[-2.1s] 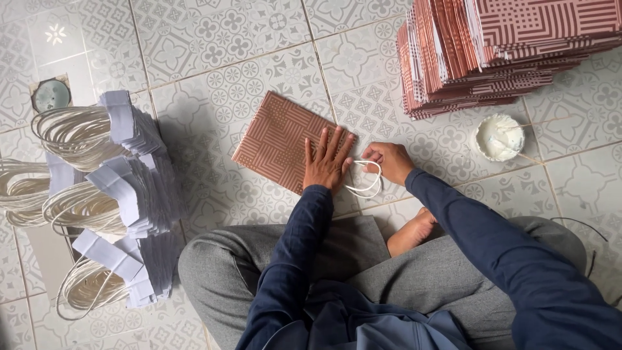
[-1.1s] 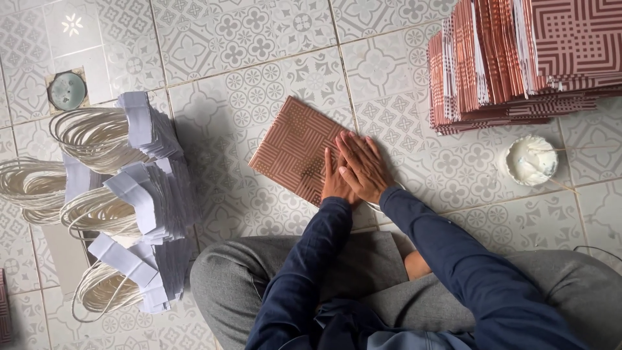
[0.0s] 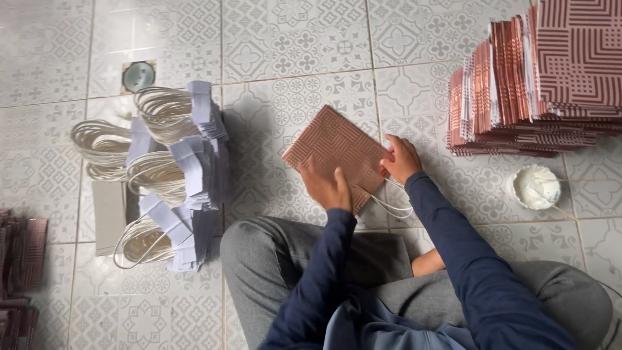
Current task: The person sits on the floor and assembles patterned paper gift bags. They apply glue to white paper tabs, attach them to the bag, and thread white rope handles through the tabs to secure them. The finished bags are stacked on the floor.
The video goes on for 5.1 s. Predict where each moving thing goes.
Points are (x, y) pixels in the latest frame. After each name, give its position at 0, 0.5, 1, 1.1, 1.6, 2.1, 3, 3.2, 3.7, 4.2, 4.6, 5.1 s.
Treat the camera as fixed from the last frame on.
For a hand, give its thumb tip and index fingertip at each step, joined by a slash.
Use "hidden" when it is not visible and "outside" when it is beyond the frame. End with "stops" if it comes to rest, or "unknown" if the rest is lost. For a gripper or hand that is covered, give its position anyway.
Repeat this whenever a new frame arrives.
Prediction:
copper patterned paper gift bag: (335, 157) (315, 102) (270, 61) (268, 62) (258, 64) stops
copper patterned paper gift bag: (583, 53) (583, 53) (583, 53) (583, 53) (583, 53) (601, 57) (436, 117) (348, 162) (325, 172) (334, 168) stops
white rope handle with paper tab: (155, 230) (155, 230) (155, 230) (155, 230) (155, 230) (155, 230) (155, 230) (155, 230) (155, 230) (160, 228) (147, 237) (252, 186)
white rope handle with paper tab: hidden hidden hidden hidden hidden hidden hidden hidden hidden hidden (163, 248) (272, 206)
left hand: (340, 169)/(310, 157) (298, 130)/(280, 120) (258, 78)/(245, 70) (257, 82)/(243, 70) (344, 58)/(326, 32) (516, 88)/(509, 77) (402, 252)/(394, 243) (324, 190)/(317, 190) (315, 197)/(308, 185) (132, 244)/(127, 241) (126, 254)/(118, 253) (219, 216)/(215, 208)
right hand: (381, 163)/(385, 137) (362, 121)/(366, 108) (298, 78)/(304, 70) (291, 83)/(302, 75) (364, 82)/(370, 59) outside (490, 123)/(509, 90) (375, 128)/(362, 110) (323, 134)/(313, 119) (198, 235)/(200, 215) (186, 246)/(186, 224) (294, 191)/(295, 168)

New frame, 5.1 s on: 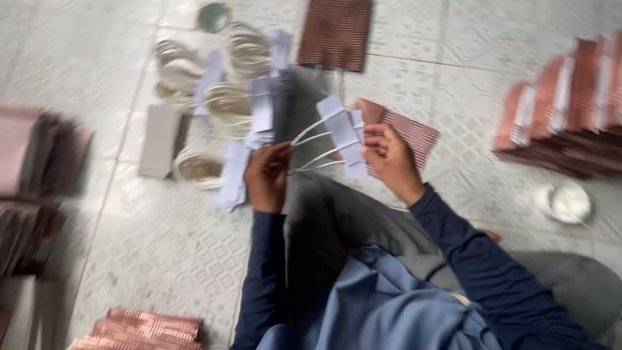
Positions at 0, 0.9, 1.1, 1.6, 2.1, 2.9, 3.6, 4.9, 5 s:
white rope handle with paper tab: (328, 133) (466, 174) (464, 176) (462, 175) (462, 175) (463, 178) (462, 178) (477, 171) (476, 168)
white rope handle with paper tab: (340, 157) (470, 183) (469, 184) (467, 183) (468, 183) (472, 186) (471, 187) hidden hidden
thin wooden glue stick: hidden (589, 214) (581, 216) (603, 231) (580, 240) (499, 174) (494, 185) (518, 160) (506, 163)
left hand: (289, 156)/(289, 145) (453, 202)/(459, 167) (455, 199)/(459, 164) (455, 195)/(456, 163) (454, 194)/(454, 162) (454, 193)/(454, 165) (455, 193)/(455, 167) (465, 184)/(472, 155) (464, 183)/(470, 153)
right hand: (364, 149)/(369, 127) (591, 216)/(595, 208) (583, 218)/(579, 210) (603, 230)/(602, 218) (588, 253)/(594, 247) (500, 174)/(498, 170) (496, 187)/(492, 185) (521, 160)/(519, 157) (514, 169)/(509, 168)

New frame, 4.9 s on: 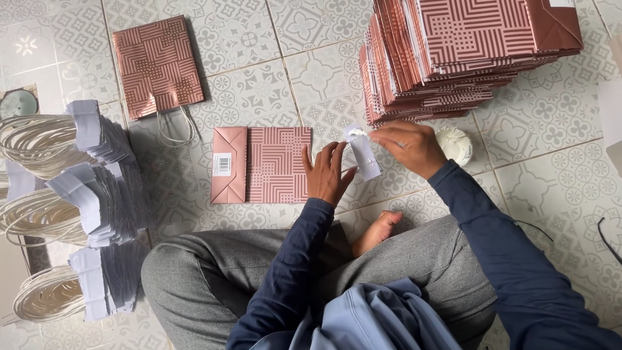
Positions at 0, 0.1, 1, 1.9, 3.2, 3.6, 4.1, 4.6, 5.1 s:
white rope handle with paper tab: (356, 156) (353, 153) (317, 127) stops
white rope handle with paper tab: hidden hidden (357, 159) (359, 160) (358, 160) (357, 161) (364, 167) (351, 174) (348, 174)
thin wooden glue stick: (374, 137) (366, 145) (375, 140) (369, 145) (385, 167) (471, 157) (470, 168) (473, 161) (469, 158)
left hand: (353, 171)/(343, 143) (352, 170)/(340, 142) (362, 172)/(349, 146) (360, 174)/(348, 153) (360, 175)/(349, 154) (359, 172)/(346, 154) (370, 183)/(353, 163) (355, 192)/(343, 173) (352, 192)/(340, 176)
right hand: (375, 138)/(370, 136) (373, 150)/(368, 151) (382, 139)/(377, 135) (370, 149)/(367, 151) (387, 173)/(383, 176) (488, 166)/(483, 157) (473, 180)/(467, 165) (473, 168)/(471, 152) (473, 164)/(479, 166)

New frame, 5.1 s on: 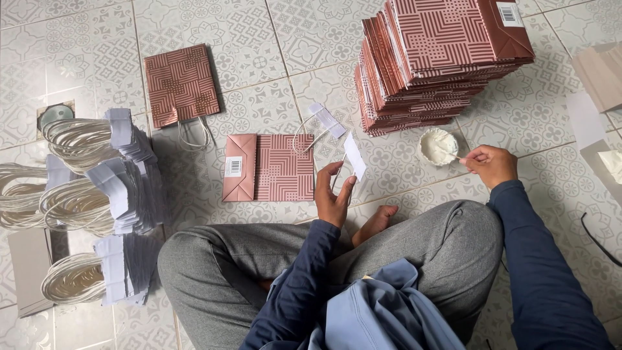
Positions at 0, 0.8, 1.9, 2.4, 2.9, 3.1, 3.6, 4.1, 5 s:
white rope handle with paper tab: (348, 161) (386, 136) (326, 193) (334, 181) (327, 173) (323, 175) (322, 177) (326, 184) (325, 186)
left hand: (352, 177)/(341, 164) (330, 182)/(314, 172) (304, 180)/(302, 181) (299, 177)/(297, 178) (301, 181)/(299, 181) (301, 183)/(300, 183) (302, 183)/(300, 184) (307, 186)/(304, 187) (306, 189)/(304, 189)
right hand: (460, 160)/(466, 161) (376, 134)/(372, 129) (319, 176)/(315, 178) (332, 177)/(329, 175) (338, 168)/(336, 164) (334, 168)/(332, 164) (329, 168)/(327, 165) (331, 172)/(329, 172) (329, 174)/(327, 176)

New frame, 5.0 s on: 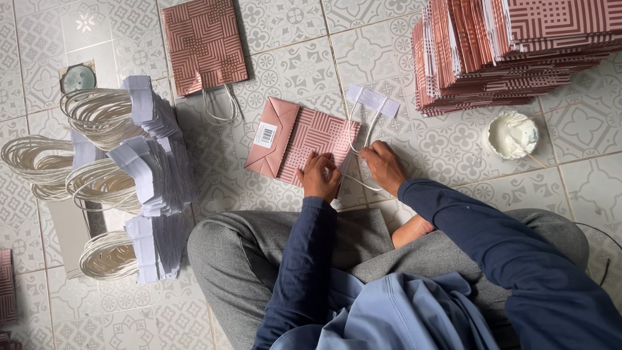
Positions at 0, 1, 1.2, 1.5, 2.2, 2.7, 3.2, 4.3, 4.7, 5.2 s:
copper patterned paper gift bag: (301, 146) (301, 145) (301, 145) (302, 144) (301, 144) (301, 141) (301, 147) (312, 124) (308, 118) (309, 116)
white rope handle with paper tab: (367, 115) (367, 115) (367, 115) (367, 115) (368, 88) (370, 79) (385, 126) (441, 107) (413, 162) (364, 149)
white rope handle with paper tab: (360, 172) (361, 172) (363, 171) (366, 171) (370, 170) (370, 170) (371, 172) (375, 161) (359, 143) (355, 139)
left hand: (338, 172)/(335, 172) (343, 176)/(342, 156) (348, 168)/(344, 157) (354, 156)/(348, 141) (362, 160)/(356, 134) (363, 157)/(355, 130) (333, 127)/(341, 111) (345, 169)/(352, 159) (333, 153)/(338, 148) (331, 152)/(337, 145)
right hand: (364, 157)/(362, 158) (364, 157)/(363, 160) (365, 157)/(364, 159) (365, 156)/(362, 154) (362, 104)/(369, 92) (380, 83)/(379, 81) (384, 126)/(384, 126) (435, 101)/(435, 91) (428, 148)/(419, 141) (385, 142)/(379, 136)

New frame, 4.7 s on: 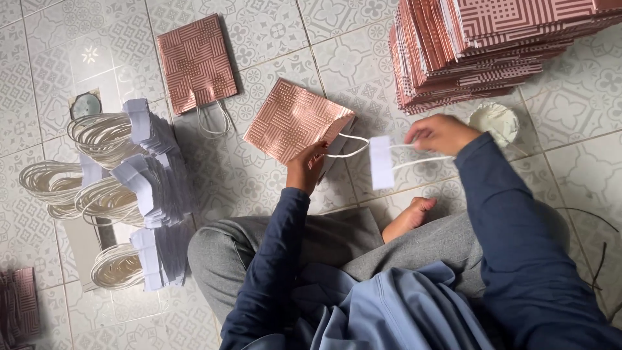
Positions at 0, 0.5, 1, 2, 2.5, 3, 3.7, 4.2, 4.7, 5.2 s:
white rope handle with paper tab: (400, 160) (356, 152) (358, 165) stops
white rope handle with paper tab: (347, 146) (343, 143) (351, 148) (355, 154) stops
left hand: (325, 157)/(329, 152) (322, 157)/(327, 150) (329, 161)/(333, 156) (334, 163)/(337, 154) (333, 165)/(333, 146) (334, 165)/(333, 145) (341, 153)/(349, 133) (333, 165)/(336, 160) stops
right hand: (415, 146)/(407, 140) (376, 143)/(369, 138) (368, 151)/(363, 146) (365, 153)/(361, 147) stops

